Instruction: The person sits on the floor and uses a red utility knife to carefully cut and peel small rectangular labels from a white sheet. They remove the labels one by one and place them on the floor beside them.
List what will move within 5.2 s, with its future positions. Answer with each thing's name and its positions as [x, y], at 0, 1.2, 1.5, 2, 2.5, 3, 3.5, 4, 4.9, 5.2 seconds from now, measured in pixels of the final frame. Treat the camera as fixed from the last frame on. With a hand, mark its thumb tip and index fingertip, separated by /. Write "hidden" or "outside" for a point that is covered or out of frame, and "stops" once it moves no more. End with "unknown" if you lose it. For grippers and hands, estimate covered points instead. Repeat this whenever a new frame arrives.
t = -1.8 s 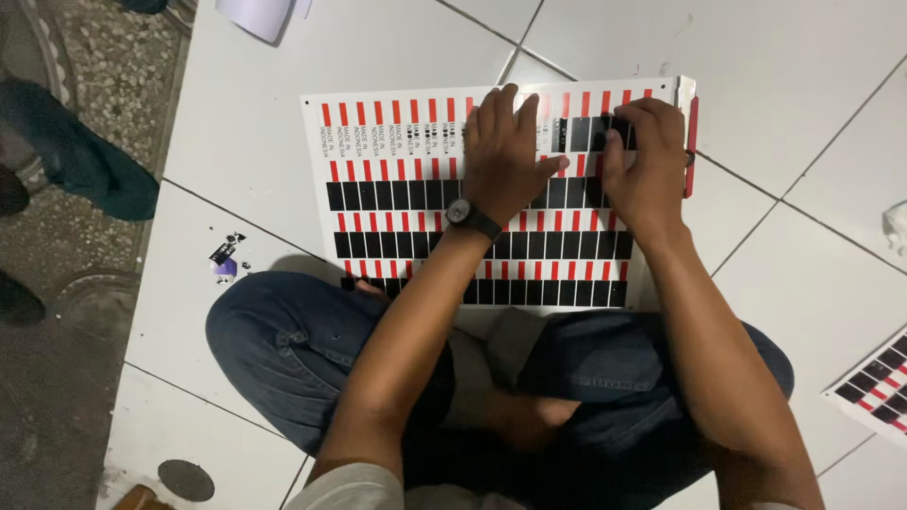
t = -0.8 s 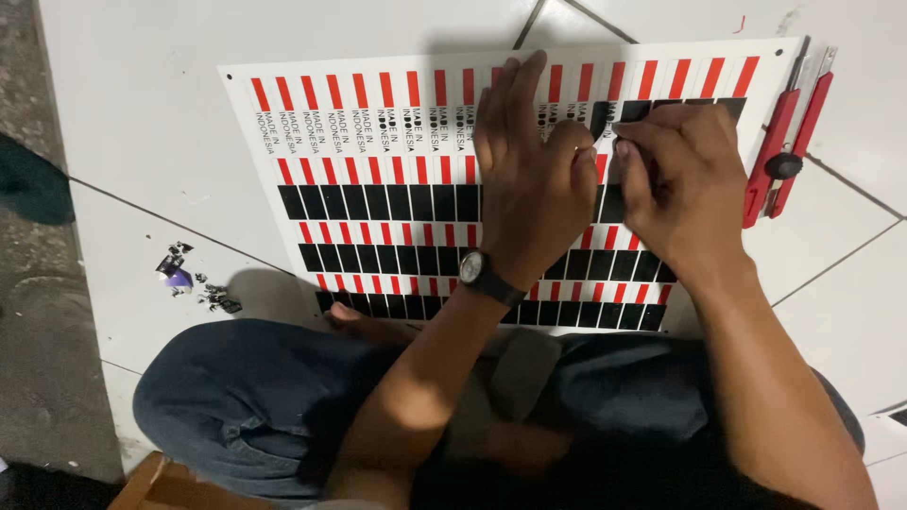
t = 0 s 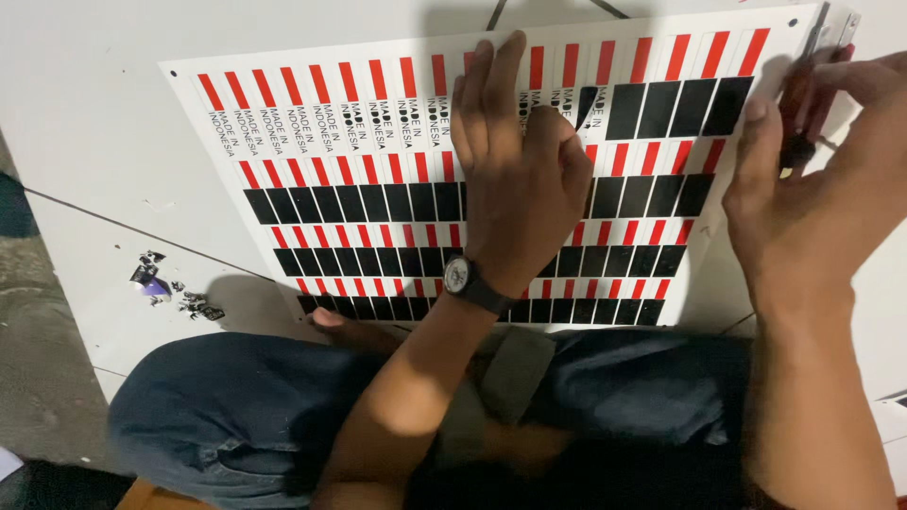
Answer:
red utility knife: [813, 106] [813, 106] [813, 106] [813, 106] [813, 106] [813, 106] [813, 106] [813, 106] [808, 96] [695, 132]
black vinyl label strip: [585, 108] [584, 104] [583, 103] [580, 103] [582, 100] [588, 100] [586, 103] [589, 100] [596, 98] [598, 91]
left hand: [558, 134]/[560, 151] [562, 127]/[556, 137] [558, 125]/[555, 135] [559, 130]/[555, 140] [563, 135]/[554, 136] [560, 125]/[557, 128] [562, 135]/[564, 121] [571, 109]/[569, 105] [567, 112]/[568, 102] [568, 111]/[573, 108]
right hand: [779, 96]/[831, 73] [617, 149]/[599, 132] [613, 148]/[598, 128] [606, 153]/[595, 128] [605, 152]/[598, 125] [620, 145]/[603, 117] [612, 141]/[592, 121] [619, 144]/[587, 120] [782, 111]/[833, 77] [695, 149]/[714, 105]

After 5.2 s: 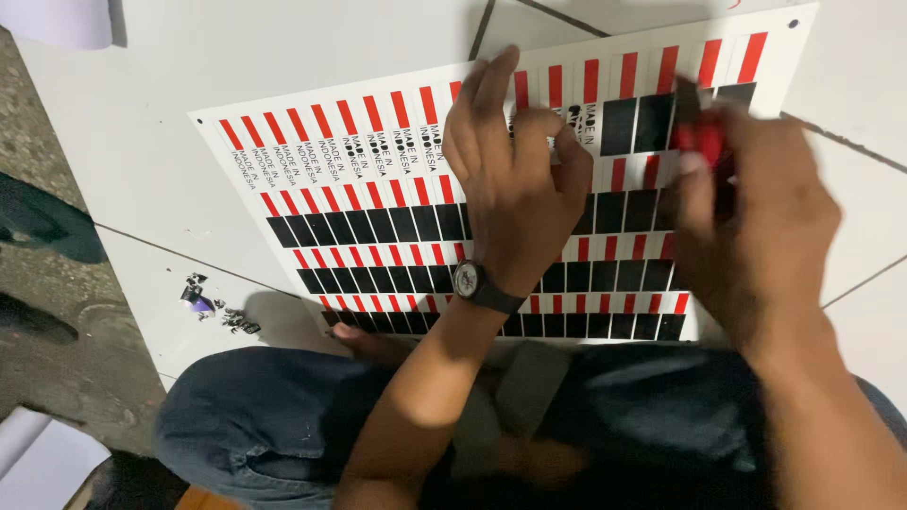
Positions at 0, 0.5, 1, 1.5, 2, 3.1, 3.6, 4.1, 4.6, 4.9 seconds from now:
red utility knife: [699, 142] [624, 171] [621, 170] [619, 167] stops
left hand: [556, 132]/[561, 130] [564, 135]/[557, 135] [546, 131]/[552, 138] [538, 126]/[547, 131] [539, 128]/[547, 134] [537, 125]/[540, 132] stops
right hand: [695, 162]/[713, 115] [629, 191]/[622, 140] [627, 190]/[619, 142] [628, 186]/[622, 137] [627, 184]/[622, 138] [622, 187]/[624, 134] stops

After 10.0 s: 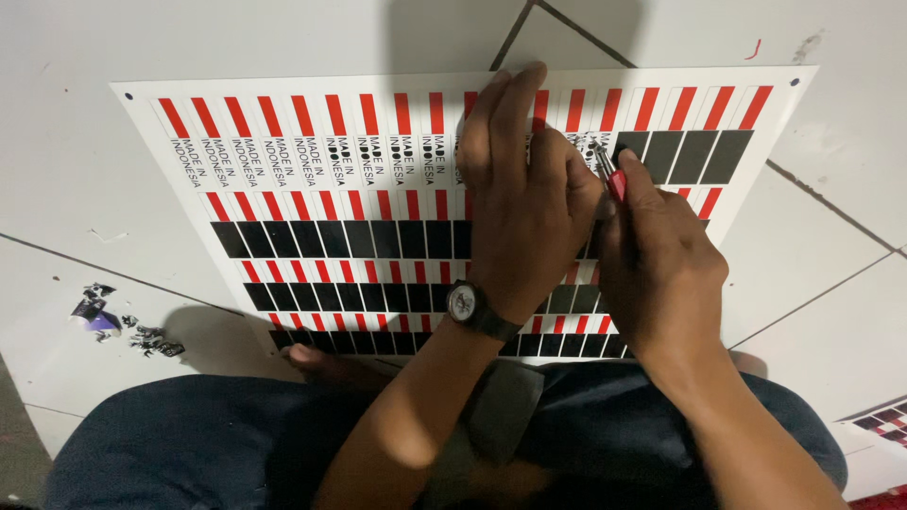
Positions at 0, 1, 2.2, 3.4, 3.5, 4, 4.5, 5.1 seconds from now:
red utility knife: [616, 186] [615, 181] [691, 171] [834, 148] stops
right hand: [616, 206]/[630, 159] [615, 204]/[630, 159] [682, 186]/[709, 127] [604, 184]/[601, 138] [627, 187]/[604, 140] [619, 170]/[600, 134] [617, 177]/[599, 146] [641, 189]/[610, 145]

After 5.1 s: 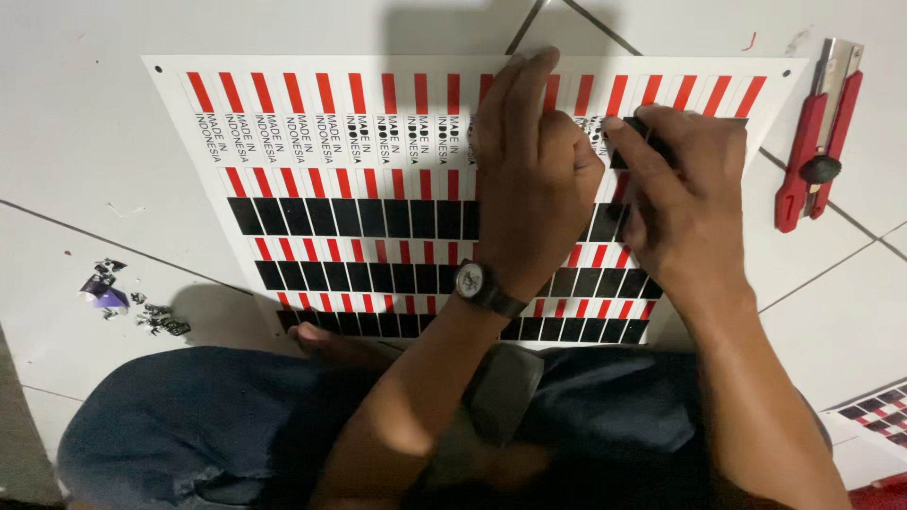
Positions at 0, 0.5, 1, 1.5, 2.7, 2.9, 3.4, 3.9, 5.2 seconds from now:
right hand: [643, 169]/[615, 126] [659, 167]/[617, 128] [625, 167]/[615, 127] [632, 158]/[613, 122] [637, 158]/[617, 116] [636, 153]/[612, 118] [645, 158]/[628, 112] [642, 154]/[611, 118] [627, 146]/[613, 119]

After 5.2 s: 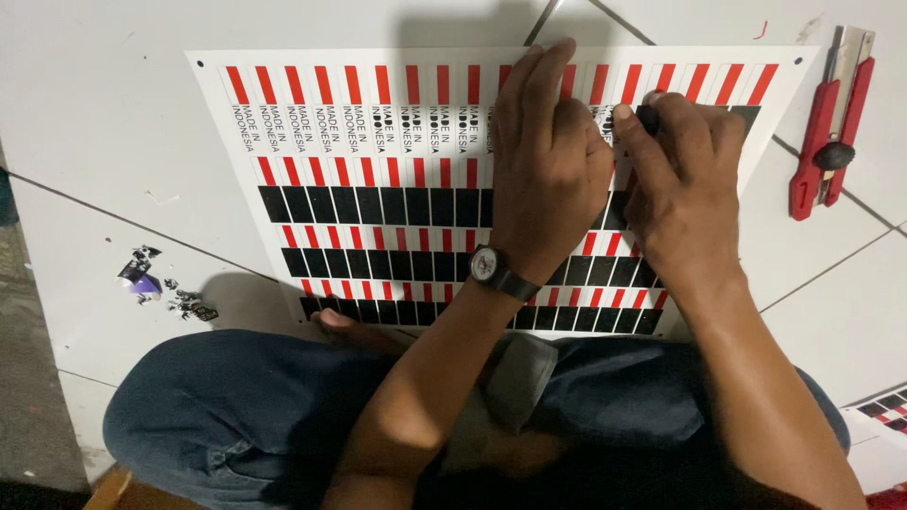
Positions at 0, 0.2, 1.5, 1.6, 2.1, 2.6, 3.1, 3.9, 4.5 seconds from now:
left hand: [580, 112]/[582, 128] [578, 114]/[580, 125] [577, 110]/[579, 126] [576, 109]/[579, 126] [584, 107]/[583, 120] [582, 108]/[584, 116] [588, 111]/[581, 126] [583, 133]/[582, 145] [576, 127]/[578, 140]
right hand: [638, 133]/[625, 106] [636, 134]/[626, 107] [645, 131]/[627, 106] [647, 132]/[629, 106] [643, 130]/[631, 105] [648, 144]/[630, 102] [641, 168]/[626, 136] [650, 178]/[619, 145] [649, 181]/[621, 144]

